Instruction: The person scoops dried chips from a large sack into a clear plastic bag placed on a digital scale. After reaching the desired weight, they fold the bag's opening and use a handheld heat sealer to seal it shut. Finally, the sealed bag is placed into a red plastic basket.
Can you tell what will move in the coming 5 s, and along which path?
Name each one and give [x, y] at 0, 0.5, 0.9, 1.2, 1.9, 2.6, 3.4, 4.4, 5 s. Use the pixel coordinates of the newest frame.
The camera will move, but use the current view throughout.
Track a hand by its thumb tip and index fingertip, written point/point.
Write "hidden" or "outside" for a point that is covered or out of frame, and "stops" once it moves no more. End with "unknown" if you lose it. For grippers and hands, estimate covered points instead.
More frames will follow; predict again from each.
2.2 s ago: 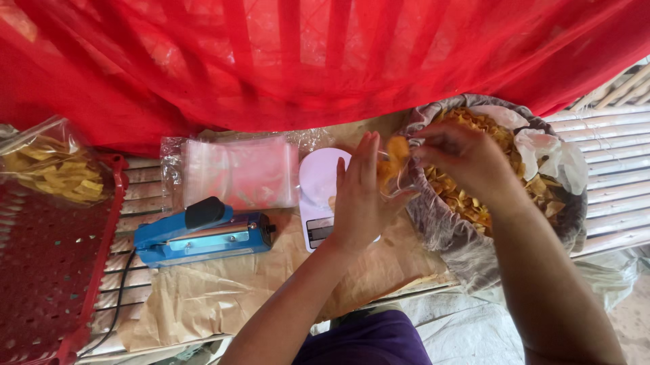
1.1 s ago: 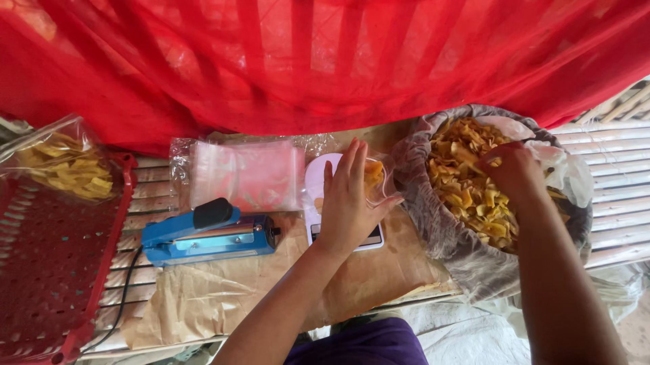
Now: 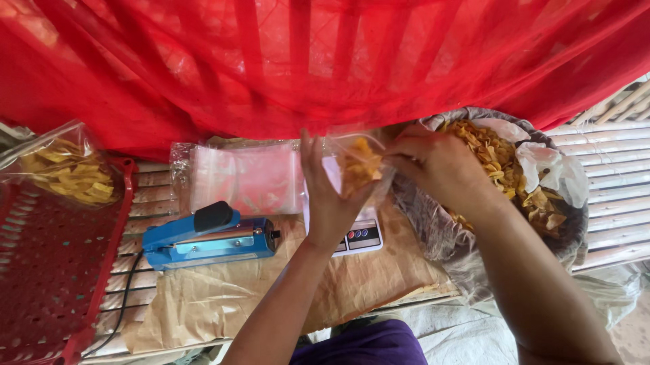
clear plastic zip bag with chips: [359, 165] [376, 145] [374, 154] [343, 193] [370, 155] [368, 149] [371, 143] [390, 173] [389, 176]
left hand: [374, 182]/[318, 138] [323, 179]/[330, 179] [338, 200]/[346, 203] [332, 197]/[340, 182] [339, 197]/[346, 193] [324, 183]/[329, 190] [397, 160]/[336, 107] [394, 194]/[378, 139] [396, 194]/[377, 140]
right hand: [387, 163]/[389, 152] [431, 134]/[428, 123] [403, 132]/[406, 122] [380, 156]/[377, 150] [417, 125]/[416, 112] [425, 124]/[428, 114] [416, 163]/[402, 144] [498, 181]/[498, 177] [504, 149]/[502, 146]

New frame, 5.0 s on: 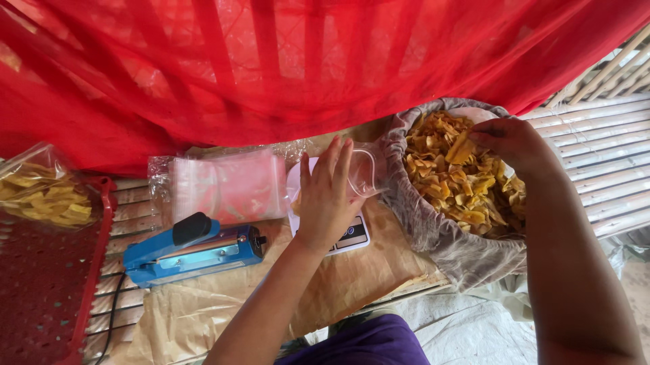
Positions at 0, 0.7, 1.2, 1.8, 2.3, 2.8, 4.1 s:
clear plastic zip bag with chips: [363, 174] [363, 172] [350, 170] [349, 169] [350, 170] [350, 173] [329, 164]
long yellow dried chip: [460, 148] [379, 137] [386, 120] [456, 100] hidden hidden hidden
left hand: [372, 191]/[346, 140] [368, 189]/[342, 137] [365, 186]/[328, 138] [364, 187]/[327, 138] [364, 188]/[328, 138] [358, 192]/[330, 142] [350, 181]/[300, 129]
right hand: [475, 138]/[473, 136] [392, 112]/[385, 109] [429, 104]/[411, 108] [469, 105]/[472, 95] [495, 112]/[494, 108] [461, 175]/[454, 163] [467, 166]/[469, 149]

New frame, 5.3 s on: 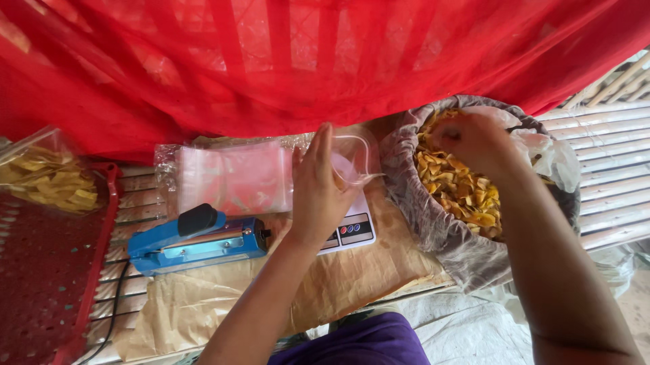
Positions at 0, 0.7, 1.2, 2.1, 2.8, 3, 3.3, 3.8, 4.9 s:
clear plastic zip bag with chips: [351, 160] [352, 161] [369, 169] [372, 167] [364, 163] [356, 161] [374, 163] [359, 161] [359, 163]
left hand: [370, 179]/[324, 126] [370, 181]/[328, 127] [382, 183]/[347, 132] [382, 188]/[351, 133] [380, 181]/[343, 128] [374, 181]/[332, 127] [380, 186]/[354, 130] [374, 172]/[334, 127] [375, 184]/[338, 131]
right hand: [436, 142]/[431, 136] [446, 162]/[442, 156] [403, 150]/[395, 138] [456, 139]/[452, 130] [436, 176]/[432, 157] [458, 166]/[459, 152] [423, 151]/[428, 133] [455, 169]/[447, 147] [464, 148]/[463, 140]

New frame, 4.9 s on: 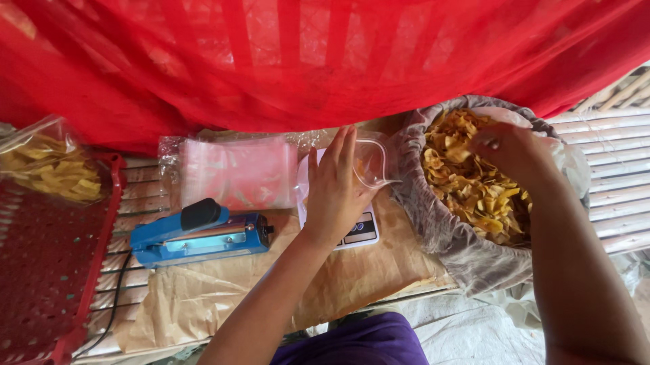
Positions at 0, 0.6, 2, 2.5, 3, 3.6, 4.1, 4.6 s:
clear plastic zip bag with chips: [369, 162] [366, 157] [343, 145] [350, 150] [357, 156] [375, 167] [353, 151] [377, 165]
flat yellow dried chip: hidden hidden hidden hidden [486, 200] [374, 161] hidden hidden
left hand: [385, 184]/[349, 130] [384, 173]/[345, 120] [367, 162]/[311, 112] [370, 171]/[322, 114] [376, 175]/[332, 122] [395, 178]/[356, 130] [376, 173]/[326, 116] [388, 186]/[355, 131]
right hand: [474, 150]/[473, 142] [427, 138]/[427, 126] [470, 205]/[468, 180] [494, 194]/[496, 188] [508, 197]/[508, 191] [388, 156]/[383, 136] [471, 210]/[469, 193] [468, 147]/[462, 133]

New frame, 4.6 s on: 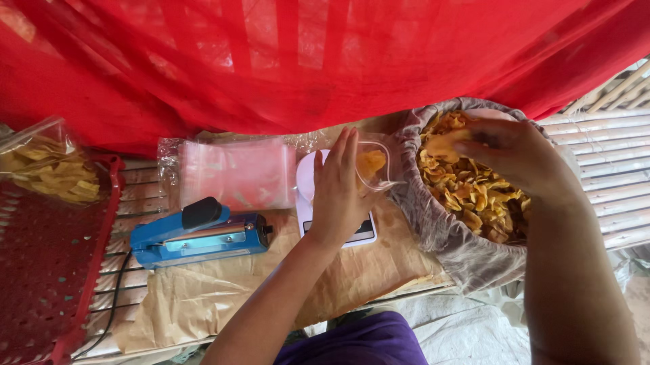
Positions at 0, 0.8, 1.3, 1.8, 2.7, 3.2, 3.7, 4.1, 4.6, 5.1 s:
clear plastic zip bag with chips: [373, 165] [347, 152] [360, 158] [368, 167] [356, 156] [360, 156] [379, 166] [355, 157] [359, 159] [361, 159]
narrow yellow dried chip: hidden hidden [480, 173] [370, 163] hidden hidden hidden hidden hidden hidden
small yellow dried chip: hidden hidden hidden hidden hidden [465, 176] [400, 148] hidden hidden hidden
left hand: [384, 187]/[351, 132] [372, 172]/[319, 118] [380, 180]/[334, 125] [390, 187]/[346, 130] [377, 175]/[329, 121] [380, 175]/[335, 122] [396, 188]/[360, 133] [376, 177]/[329, 123] [380, 179]/[333, 126] [381, 180]/[335, 126]
right hand: [462, 148]/[456, 133] [453, 208]/[449, 181] [481, 168]/[476, 157] [377, 149]/[368, 130] [478, 176]/[486, 161] [457, 185]/[462, 168] [407, 153]/[406, 130] [457, 155]/[460, 145] [479, 171]/[475, 165] [472, 168]/[476, 164]

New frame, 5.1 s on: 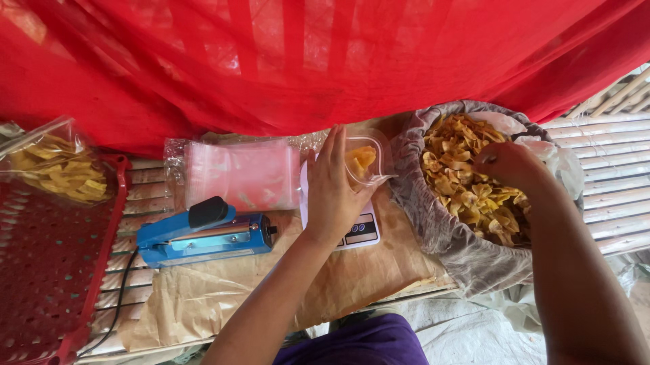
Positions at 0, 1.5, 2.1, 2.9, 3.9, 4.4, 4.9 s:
clear plastic zip bag with chips: [363, 160] [374, 160] [355, 151] [352, 155] [354, 155] [349, 155] [350, 161]
left hand: [382, 180]/[338, 128] [390, 178]/[351, 128] [378, 170]/[328, 117] [373, 175]/[327, 123] [377, 174]/[328, 123] [372, 174]/[322, 123] [371, 178]/[324, 128]
right hand: [472, 169]/[476, 165] [457, 124]/[453, 112] [461, 180]/[457, 167] [473, 204]/[485, 199] [467, 132]/[469, 121] [475, 156]/[477, 152] [470, 161]/[469, 151]

